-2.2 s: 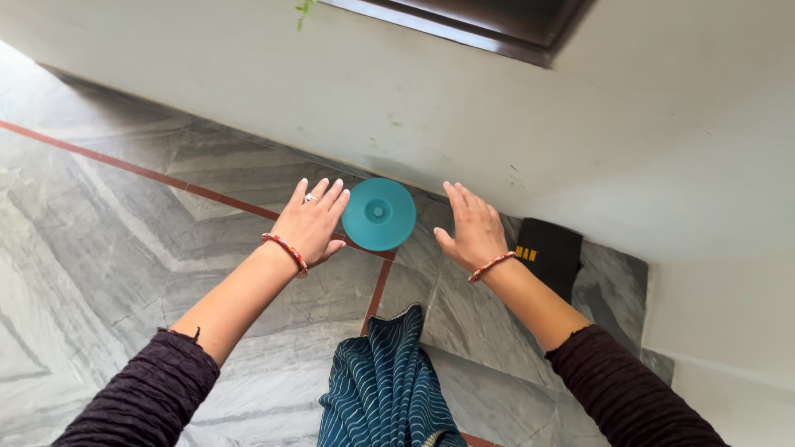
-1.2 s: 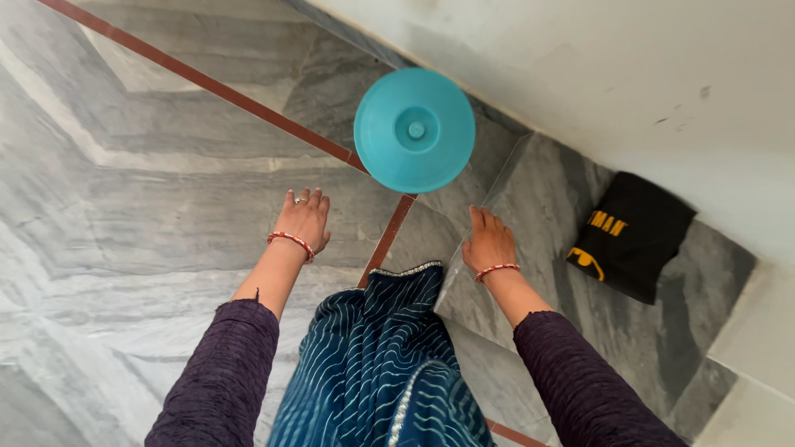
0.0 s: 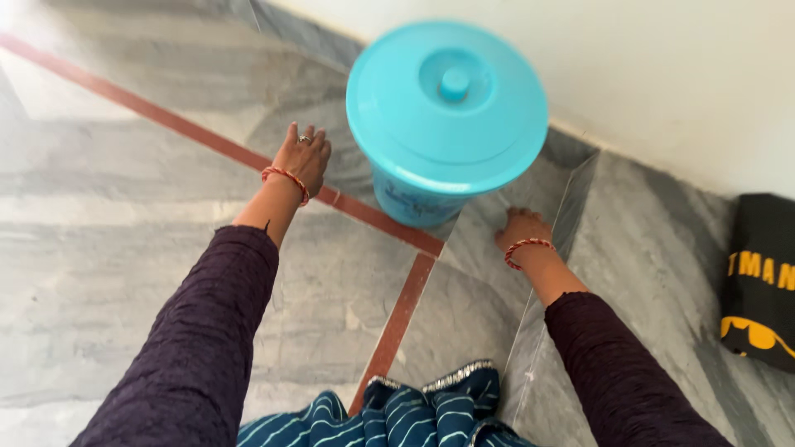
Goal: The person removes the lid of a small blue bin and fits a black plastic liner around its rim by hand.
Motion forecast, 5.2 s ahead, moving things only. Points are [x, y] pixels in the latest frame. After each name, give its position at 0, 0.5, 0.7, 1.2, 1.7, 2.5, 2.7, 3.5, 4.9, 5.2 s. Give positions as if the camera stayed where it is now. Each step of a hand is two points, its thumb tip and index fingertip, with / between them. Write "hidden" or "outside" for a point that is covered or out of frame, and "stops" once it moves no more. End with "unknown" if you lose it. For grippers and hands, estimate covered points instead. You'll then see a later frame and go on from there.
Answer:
round blue bin lid: [448, 102] [448, 102] [448, 102] [448, 102] [468, 95] [454, 86] [459, 88] [473, 36] [280, 98] [283, 131]
left hand: [322, 166]/[328, 136] [301, 107]/[293, 111] [353, 55]/[345, 33] [434, 56]/[401, 68] [404, 58]/[395, 65] [376, 67]/[380, 65] [373, 68]/[378, 69] [445, 61]/outside [285, 101]/[271, 86] [276, 125]/[281, 117]
right hand: [499, 234]/[512, 212] [538, 192]/[541, 164] [579, 108]/[590, 81] [472, 78]/[483, 49] [467, 82]/[477, 63] [464, 73]/[469, 53] [470, 76]/[471, 57] [451, 51]/outside [337, 79]/[308, 43] [343, 126]/[320, 95]

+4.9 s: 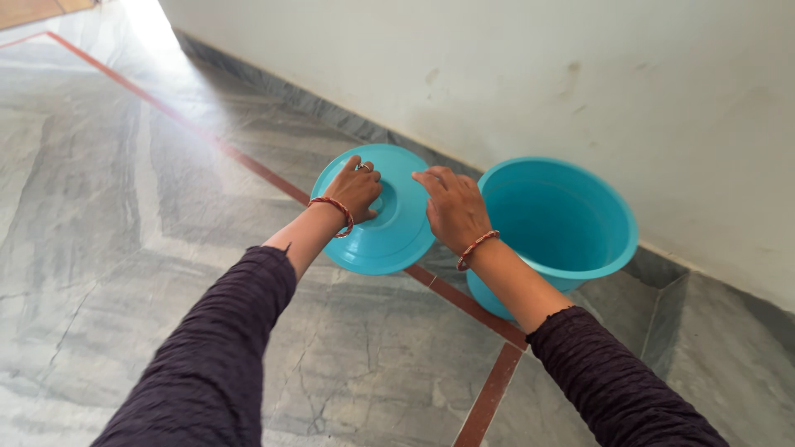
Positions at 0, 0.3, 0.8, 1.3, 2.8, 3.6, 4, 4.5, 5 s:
round blue bin lid: [378, 211] [365, 236] [357, 254] [371, 274] stops
black bag with yellow Batman print: hidden hidden hidden hidden outside outside [736, 327] [722, 338] [693, 332]
left hand: [373, 211]/[363, 199] [355, 228]/[359, 222] [350, 236]/[352, 232] [444, 146]/[451, 141] [690, 352]/[740, 331] [642, 319]/[691, 284] [693, 354]/[688, 258] [696, 329]/[693, 251] [667, 271]/[641, 248]
right hand: [432, 200]/[415, 173] [426, 236]/[410, 210] [427, 248]/[411, 217] [494, 215]/[488, 178] outside [794, 295]/[773, 260] [759, 270]/[738, 243] [732, 263]/[713, 246] [712, 275]/[706, 256]

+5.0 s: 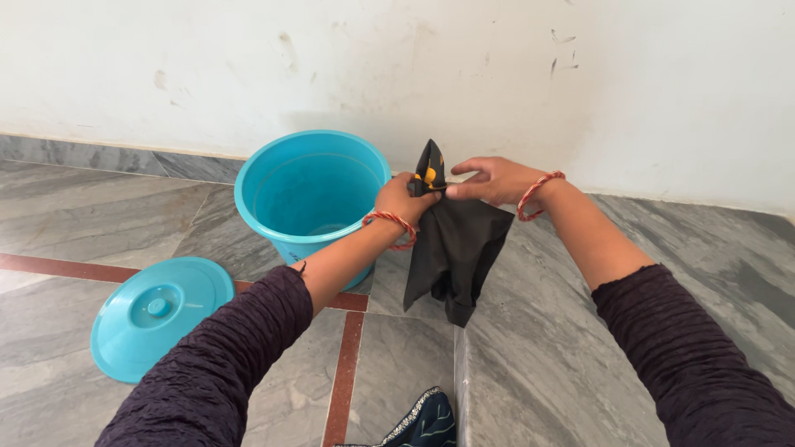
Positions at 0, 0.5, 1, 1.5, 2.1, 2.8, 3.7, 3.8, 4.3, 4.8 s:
black bag with yellow Batman print: [452, 241] [465, 227] [470, 212] [460, 210] [465, 202] [457, 209] [474, 199] [471, 200] [440, 213] [467, 176]
left hand: [438, 195]/[419, 182] [415, 183]/[418, 173] [446, 218]/[442, 194] [477, 294]/[477, 265] [463, 207]/[453, 204] [456, 181]/[434, 151] [431, 212]/[430, 201] [433, 186]/[431, 177] [433, 151]/[432, 142] [459, 173]/[405, 90]
right hand: [452, 188]/[456, 171] [489, 192]/[480, 167] [511, 177]/[506, 158] [510, 177]/[505, 153] [482, 162]/[496, 135] [485, 144]/[497, 121] [548, 114]/[558, 103] [532, 120]/[544, 98] [431, 199]/[446, 113] [500, 114]/[500, 79]

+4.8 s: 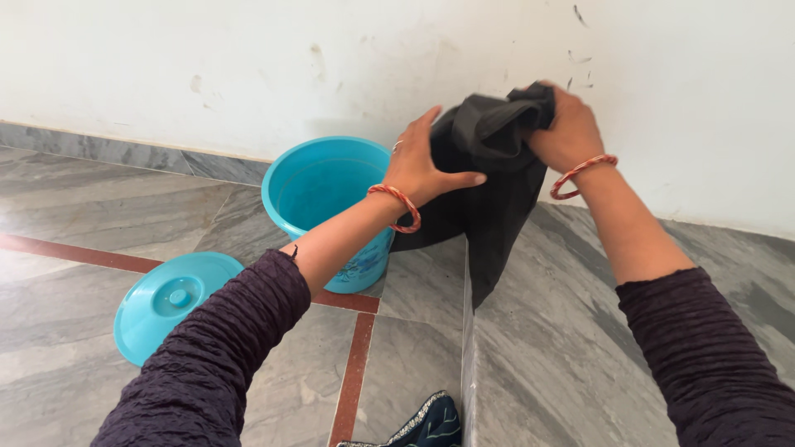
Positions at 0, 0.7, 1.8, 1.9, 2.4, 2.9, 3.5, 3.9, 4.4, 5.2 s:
black bag with yellow Batman print: [487, 184] [394, 88] [321, 127] [330, 135] [348, 142] [342, 143] [343, 173] [332, 158] [354, 189] [344, 191]
left hand: [480, 180]/[434, 105] [340, 119]/[337, 113] [275, 140]/[276, 143] [291, 141]/[279, 146] [309, 197]/[299, 191] [293, 198]/[290, 188] [314, 205]/[292, 190] [313, 195]/[266, 120] [290, 227]/[297, 222] [336, 159]/[310, 146]
right hand: [519, 129]/[520, 98] [441, 19]/outside [367, 50]/[363, 6] [371, 62]/[370, 26] [375, 83]/[382, 50] [365, 87]/[374, 55] [359, 143]/[370, 117] [346, 132]/[348, 127] [367, 165]/[377, 152] [365, 139]/[381, 119]

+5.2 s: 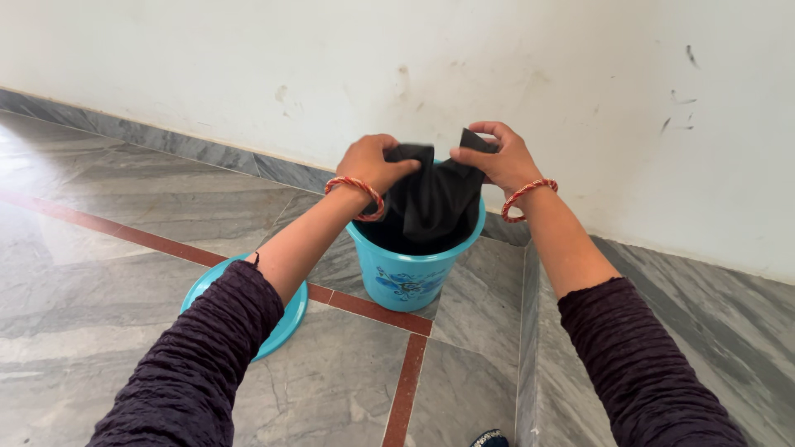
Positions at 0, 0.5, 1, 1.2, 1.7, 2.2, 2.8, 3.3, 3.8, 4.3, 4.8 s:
black bag with yellow Batman print: [429, 199] [417, 194] [428, 210] [432, 210] [423, 233] [422, 206] [429, 220] [427, 198] [430, 202] [422, 201] [416, 201]
left hand: [423, 166]/[397, 151] [299, 151]/[305, 146] [372, 138]/[360, 135] [420, 158]/[401, 159] [379, 270]/[374, 249] [340, 255]/[340, 245] [408, 197]/[420, 173] [380, 204]/[381, 144] [397, 172]/[382, 141] [386, 141]/[375, 143] [382, 143]/[377, 145]
right hand: [456, 150]/[471, 132] [524, 178]/[524, 169] [504, 179]/[503, 171] [485, 203]/[480, 197] [493, 225]/[488, 185] [519, 167]/[514, 165] [498, 190]/[503, 191] [488, 216]/[491, 166] [485, 177]/[493, 170] [489, 169]/[479, 196] [486, 191]/[482, 204]

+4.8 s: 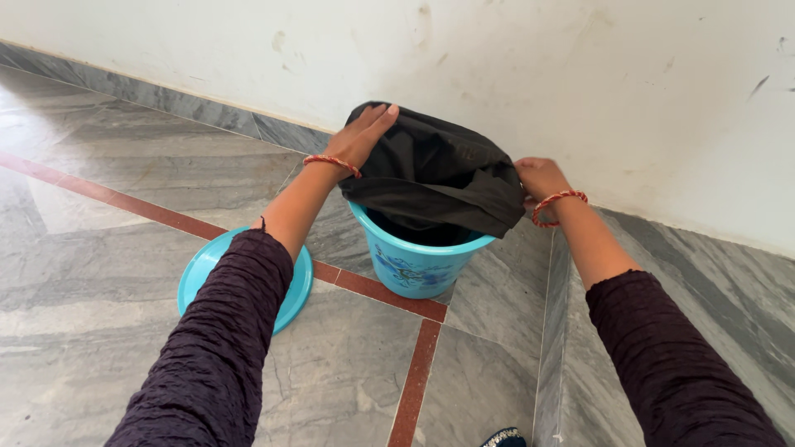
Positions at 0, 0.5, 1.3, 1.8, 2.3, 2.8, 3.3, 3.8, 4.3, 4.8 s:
black bag with yellow Batman print: [431, 174] [432, 183] [439, 177] [444, 207] [437, 224] [437, 229] [439, 228] [443, 227] [440, 233] [430, 237]
left hand: [393, 108]/[386, 109] [366, 115]/[361, 146] [387, 196]/[375, 175] [362, 259]/[360, 258] [360, 294]/[373, 287] [400, 306]/[374, 291] [425, 200]/[430, 188] [397, 251]/[401, 229] [396, 274]/[403, 255] [405, 289]/[411, 274]
right hand: [512, 161]/[506, 174] [508, 199]/[509, 198] [491, 228]/[494, 190] [503, 283]/[505, 280] [491, 309]/[486, 304] [494, 317]/[498, 309] [443, 235]/[431, 201] [449, 291]/[435, 299] [439, 306]/[426, 302] [462, 285]/[435, 253]

